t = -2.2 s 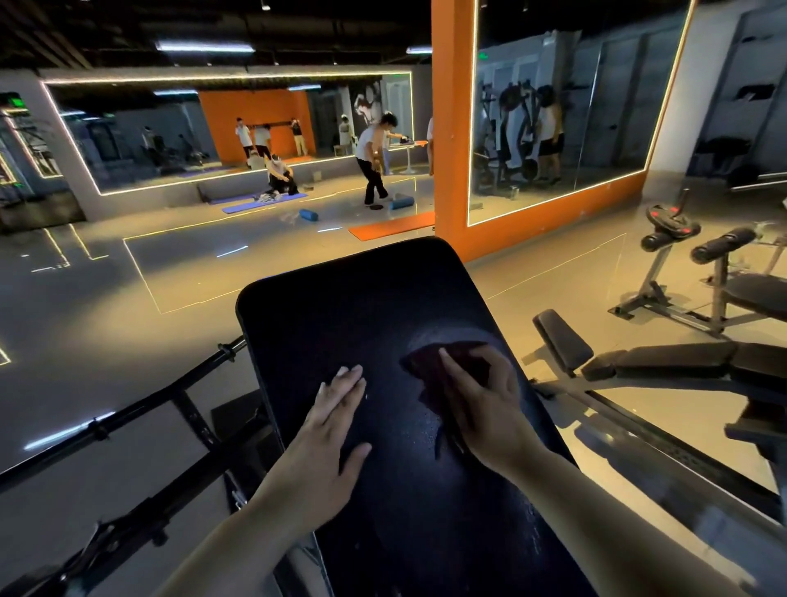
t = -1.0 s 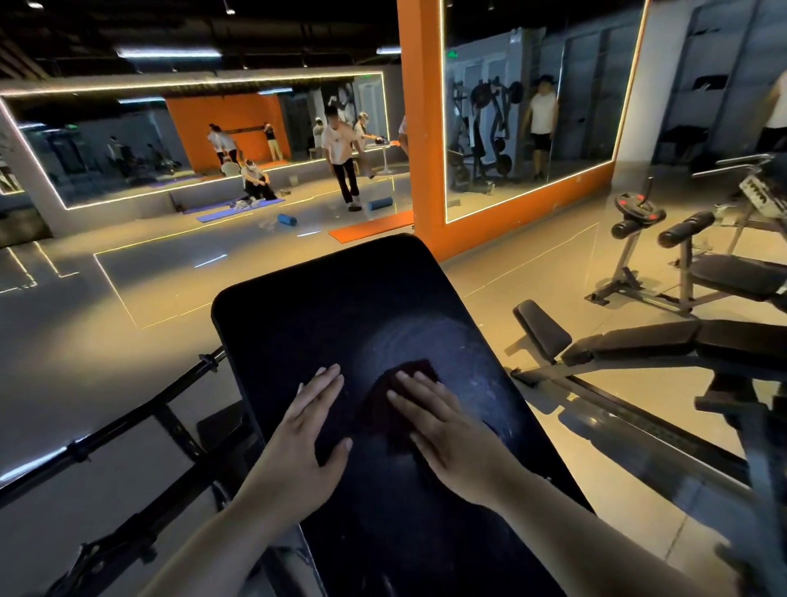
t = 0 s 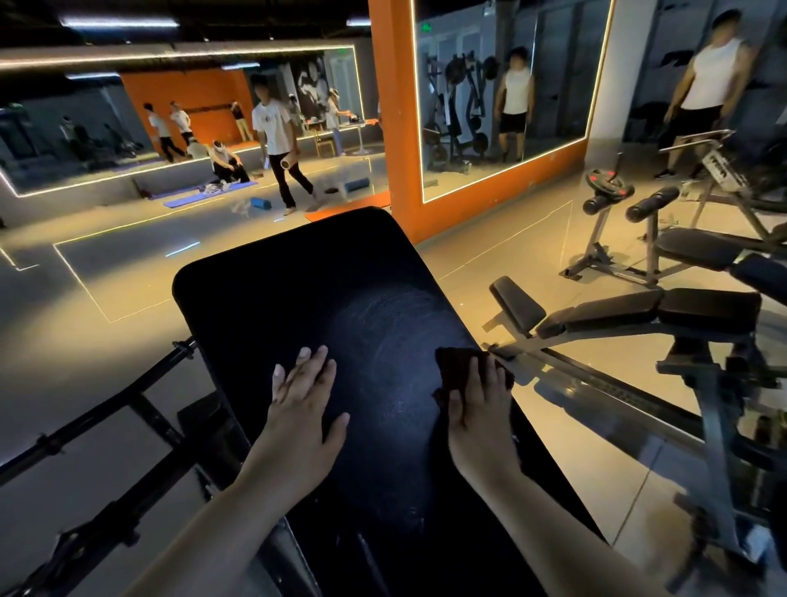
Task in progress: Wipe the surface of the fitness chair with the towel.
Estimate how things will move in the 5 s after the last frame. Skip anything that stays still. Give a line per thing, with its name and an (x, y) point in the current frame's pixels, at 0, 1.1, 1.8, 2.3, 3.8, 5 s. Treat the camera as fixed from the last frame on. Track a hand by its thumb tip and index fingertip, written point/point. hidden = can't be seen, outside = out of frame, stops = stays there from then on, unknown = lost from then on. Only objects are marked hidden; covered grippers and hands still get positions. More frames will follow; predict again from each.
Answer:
dark red towel: (470, 379) (442, 344) (428, 320) (429, 325) (407, 422) (328, 381)
left hand: (348, 406)/(330, 351) (461, 371)/(451, 323) (428, 339)/(430, 285) (441, 337)/(432, 290) (360, 483)/(419, 429) (331, 432)/(346, 365)
right hand: (459, 388)/(480, 355) (494, 380)/(491, 351) stops

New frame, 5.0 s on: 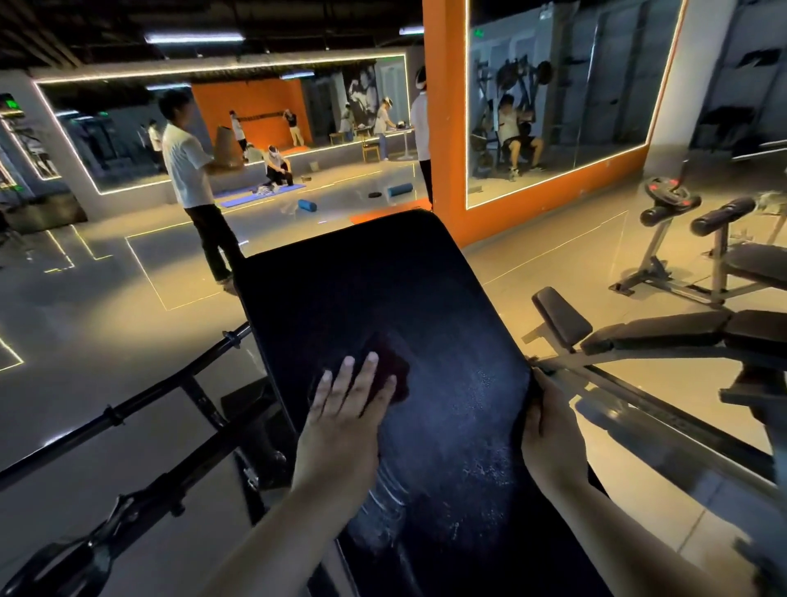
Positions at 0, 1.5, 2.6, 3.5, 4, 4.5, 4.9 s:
dark red towel: (369, 375) (439, 423) (563, 433) (496, 387) (485, 368) (493, 381) (503, 368)
left hand: (369, 426)/(388, 361) (364, 441)/(383, 422) (359, 448)/(378, 428) (362, 445)/(381, 433) stops
right hand: (536, 396)/(526, 371) (426, 448)/(433, 395) (549, 450)/(566, 410) (492, 402)/(506, 364) (459, 403)/(484, 347) (467, 414)/(488, 362) (488, 387)/(506, 347)

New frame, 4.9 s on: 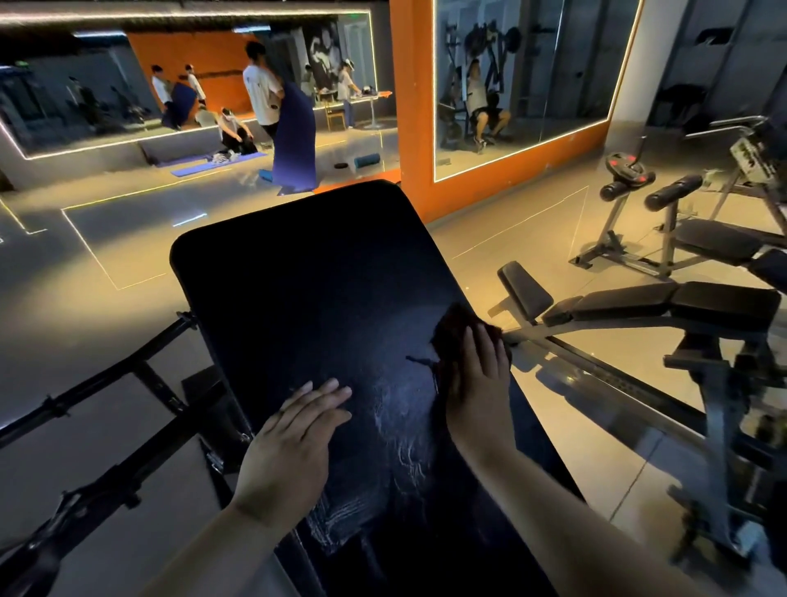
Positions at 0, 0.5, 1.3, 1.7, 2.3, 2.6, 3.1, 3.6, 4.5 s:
dark red towel: (467, 347) (470, 353) (403, 416) (419, 412) (398, 428) (413, 473) (383, 470) (397, 389) (341, 393)
left hand: (318, 434)/(346, 417) (320, 436)/(346, 416) (326, 431)/(348, 408) (307, 450)/(332, 406) (306, 453)/(331, 409) (305, 453)/(330, 411) (313, 475)/(330, 427) (313, 501)/(312, 449) (311, 505)/(291, 456)
right hand: (452, 367)/(470, 326) (445, 378)/(472, 329) (406, 444)/(399, 398) (416, 440)/(416, 395) (378, 458)/(392, 407) (403, 503)/(405, 455) (378, 509)/(377, 450) (381, 425)/(384, 379) (334, 437)/(316, 390)

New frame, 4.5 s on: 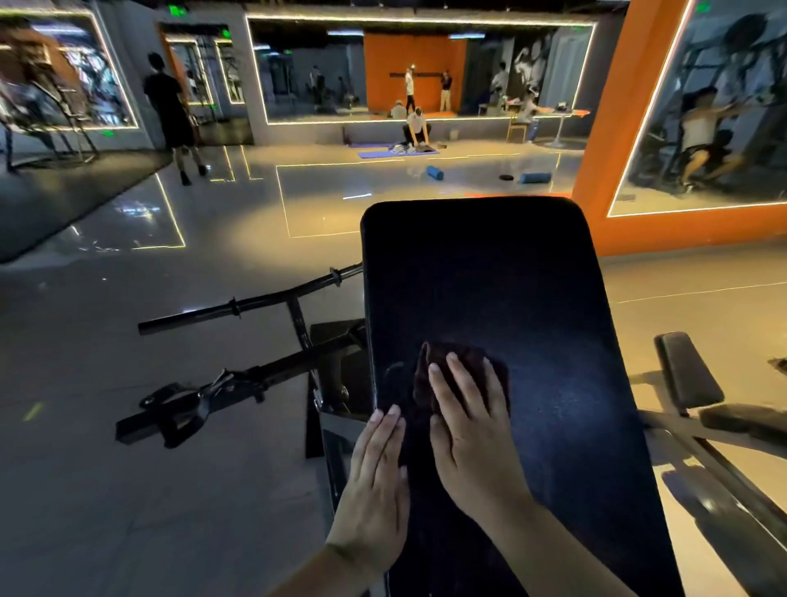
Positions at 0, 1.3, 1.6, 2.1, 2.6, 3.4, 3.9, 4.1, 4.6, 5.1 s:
dark red towel: (457, 382) (460, 388) (450, 384) (532, 391) (535, 401) (539, 464) (506, 451) (473, 468) (463, 486) (484, 477)
right hand: (438, 417)/(436, 369) (455, 390)/(446, 345) (441, 421)/(423, 363) (500, 414)/(514, 363) (509, 409)/(524, 370) (562, 461)/(569, 411) (523, 427)/(539, 402) (480, 460)/(508, 419) (483, 483)/(499, 437) (500, 479)/(508, 421)

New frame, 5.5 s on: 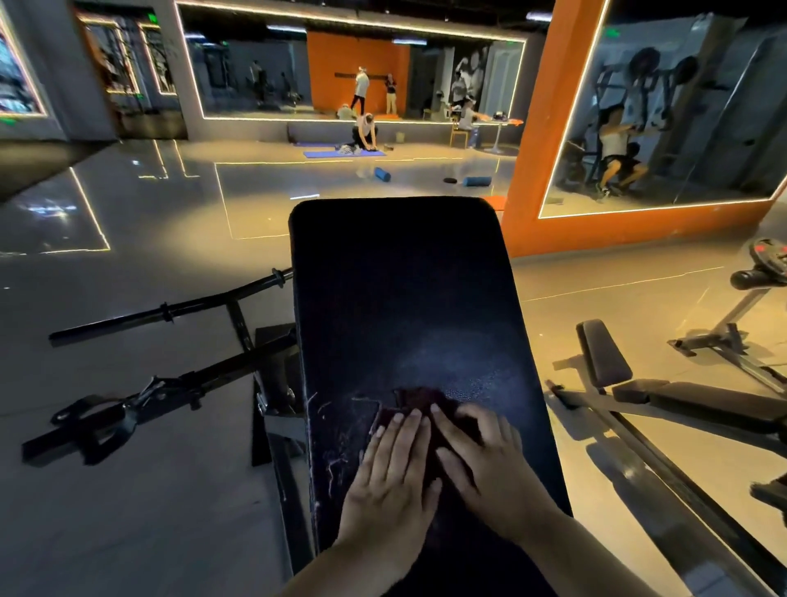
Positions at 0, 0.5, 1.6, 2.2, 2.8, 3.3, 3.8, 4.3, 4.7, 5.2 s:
dark red towel: (418, 431) (447, 414) (433, 361) (476, 375) (481, 392) (466, 380) (432, 397) (410, 404) (425, 404) (409, 382)
left hand: (433, 483)/(418, 427) (443, 445)/(439, 407) (442, 367)/(426, 335) (483, 391)/(474, 352) (469, 409)/(478, 369) (431, 412)/(464, 366) (400, 410)/(427, 361) (410, 441)/(407, 373) (435, 413)/(431, 387) (418, 373)/(404, 326)
right hand: (445, 447)/(441, 401) (512, 412)/(501, 370) (509, 405)/(499, 371) (513, 408)/(509, 372) (512, 411)/(517, 368) (514, 409)/(518, 365) stops

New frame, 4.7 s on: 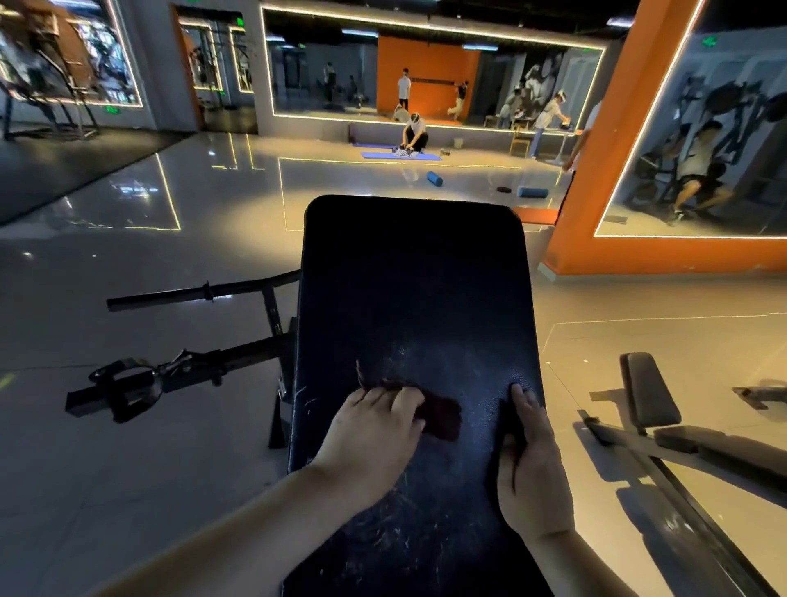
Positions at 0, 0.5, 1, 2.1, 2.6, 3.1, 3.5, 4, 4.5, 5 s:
dark red towel: (412, 415) (398, 389) (385, 389) (411, 368) (430, 420) (387, 422) (385, 425) (361, 380) (399, 361) (439, 348)
left hand: (420, 426)/(421, 398) (408, 382)/(401, 331) (352, 350)/(370, 330) (424, 384)/(454, 330) (427, 447)/(478, 410) (375, 451)/(431, 418) (367, 473)/(414, 416) (361, 408)/(381, 355) (401, 384)/(422, 333) (444, 369)/(465, 312)

